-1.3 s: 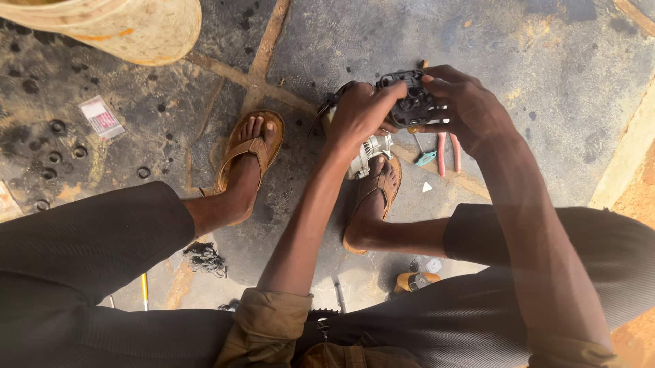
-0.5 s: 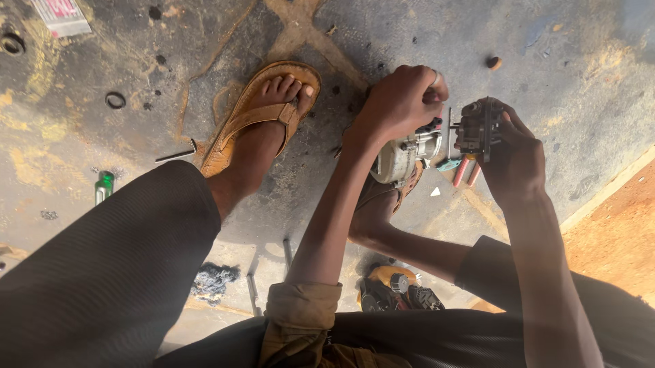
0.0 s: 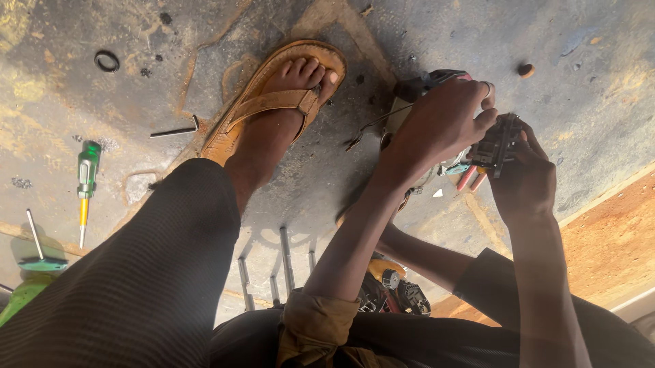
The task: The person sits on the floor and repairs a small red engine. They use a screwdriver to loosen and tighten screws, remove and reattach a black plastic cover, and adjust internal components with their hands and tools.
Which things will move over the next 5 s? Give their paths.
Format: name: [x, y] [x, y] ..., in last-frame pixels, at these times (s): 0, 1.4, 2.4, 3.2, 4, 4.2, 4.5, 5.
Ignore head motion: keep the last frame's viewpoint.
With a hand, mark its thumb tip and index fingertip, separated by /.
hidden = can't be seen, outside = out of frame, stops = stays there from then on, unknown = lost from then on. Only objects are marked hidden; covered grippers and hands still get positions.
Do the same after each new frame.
black plastic cover assembly: [495, 145] [485, 131] [478, 122] stops
left hand: [496, 114]/[487, 108] [462, 81]/[453, 82] [457, 78]/[466, 66] [453, 90]/[471, 85] [471, 90]/[444, 81] [470, 85]/[442, 78] [470, 63]/[439, 61] [449, 38]/[430, 66]
right hand: [517, 138]/[500, 116] [506, 123]/[503, 100] [503, 107]/[496, 95] [498, 110]/[496, 91] [501, 107]/[497, 92] [500, 110]/[497, 94] [498, 111]/[494, 96] [495, 115]/[495, 95]

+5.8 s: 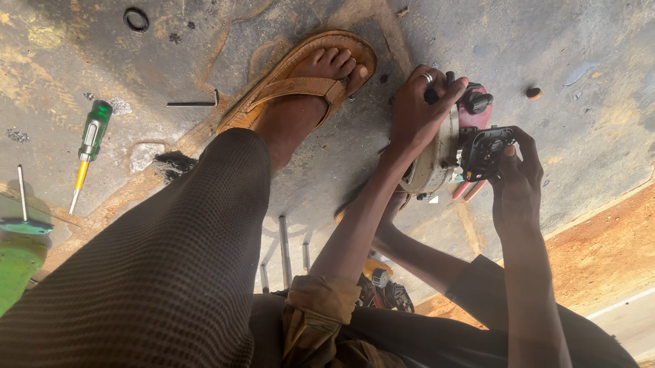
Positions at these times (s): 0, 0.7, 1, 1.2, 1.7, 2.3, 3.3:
black plastic cover assembly: [488, 153] [486, 155] [486, 156] [486, 157] [484, 157] [474, 165] [474, 165]
left hand: [470, 76]/[445, 92] [473, 78]/[481, 66] [468, 83]/[470, 69] [469, 90]/[468, 77] [471, 96]/[469, 79] [473, 88]/[466, 70] [489, 47]/[489, 36]
right hand: [511, 147]/[505, 129] [508, 149]/[502, 132] [508, 150]/[502, 132] [511, 150]/[501, 133] [516, 148]/[498, 141] [473, 175]/[481, 163] [517, 185]/[521, 167]

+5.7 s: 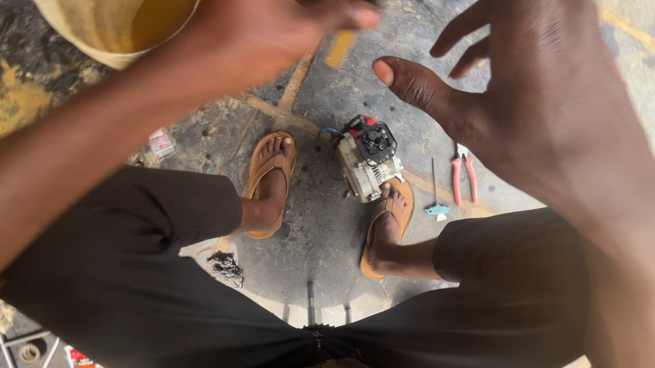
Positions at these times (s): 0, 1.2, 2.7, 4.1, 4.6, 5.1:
green-handled screwdriver: hidden [418, 78] [418, 98] [413, 101] [409, 105] [406, 106]
right hand: [398, 70]/outside [420, 77]/[424, 57] [404, 113]/[444, 101] [408, 113]/[437, 98] [412, 116]/[443, 101] [414, 108]/[453, 114]

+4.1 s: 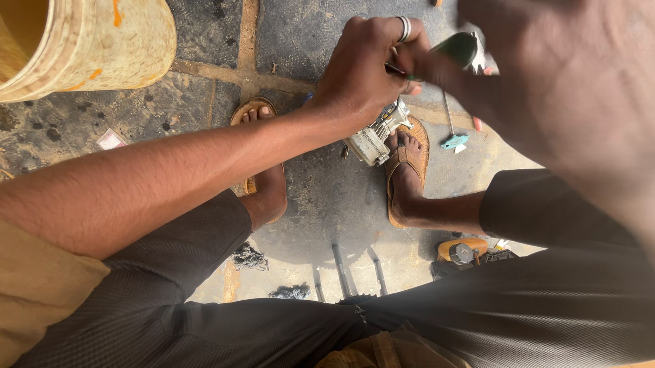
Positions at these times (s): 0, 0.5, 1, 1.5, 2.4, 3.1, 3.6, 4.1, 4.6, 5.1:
green-handled screwdriver: [438, 59] [432, 66] [430, 69] [434, 67] [436, 62] [430, 64] [437, 64] [426, 68] [435, 68] [446, 61]
left hand: [418, 74]/[420, 66] [425, 69]/[425, 59] [430, 78]/[432, 58] [425, 71]/[444, 51] [428, 61]/[432, 39] [425, 68]/[442, 47] [424, 71]/[436, 60] [429, 78]/[431, 59] [427, 83]/[426, 66] [420, 73]/[430, 59]
right hand: [432, 79]/[474, 46] [439, 81]/[485, 49] [440, 71]/[503, 68] [451, 76]/[471, 63] [451, 71]/[485, 44] [413, 97]/[470, 85] [428, 80]/[459, 35] [438, 65]/[479, 49] [460, 57]/[496, 54] [455, 64]/[480, 44]

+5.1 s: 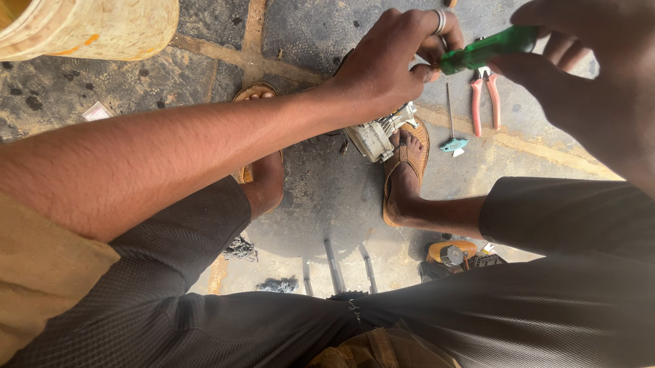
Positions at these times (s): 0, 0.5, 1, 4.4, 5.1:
green-handled screwdriver: [469, 57] [455, 43] [451, 54] [523, 55] [464, 83]
left hand: [437, 68]/[449, 55] [448, 70]/[439, 61] [437, 82]/[432, 69] [468, 89]/[461, 50] [454, 101]/[443, 91]
right hand: [482, 60]/[509, 42] [472, 53]/[496, 9] [476, 59]/[479, 21] [555, 78]/[589, 48] [515, 95]/[533, 54]

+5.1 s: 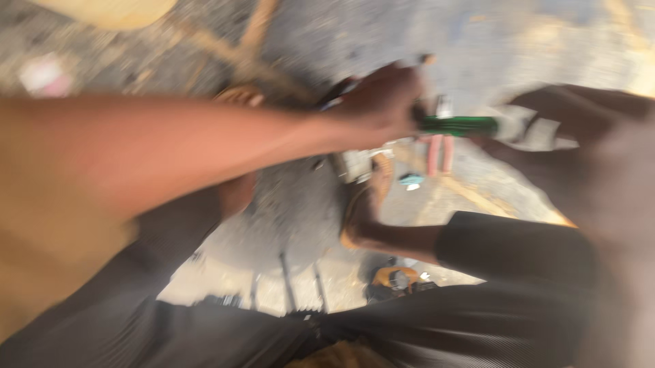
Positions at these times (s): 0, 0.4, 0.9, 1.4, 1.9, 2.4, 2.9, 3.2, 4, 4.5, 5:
green-handled screwdriver: [446, 126] [416, 119] [384, 111] [405, 108] [423, 104] [434, 106] [434, 114] [429, 112] [404, 106] [410, 111] [385, 103]
left hand: [433, 140]/[423, 129] [364, 130]/[358, 113] [354, 124]/[350, 109] [384, 123]/[382, 108] [394, 124]/[385, 117] [405, 126]/[390, 119] [407, 128]/[401, 120] [405, 128]/[401, 119] [389, 125]/[374, 124] [382, 125]/[371, 119] [352, 113]/[343, 107]
right hand: [490, 144]/[507, 114] [434, 121]/[437, 94] [412, 144]/[429, 121] [423, 128]/[449, 130] [436, 117]/[465, 113] [468, 128]/[484, 98] [463, 131]/[474, 102] [465, 130]/[477, 96] [444, 126]/[451, 90] [451, 132]/[461, 91] [422, 138]/[437, 94]

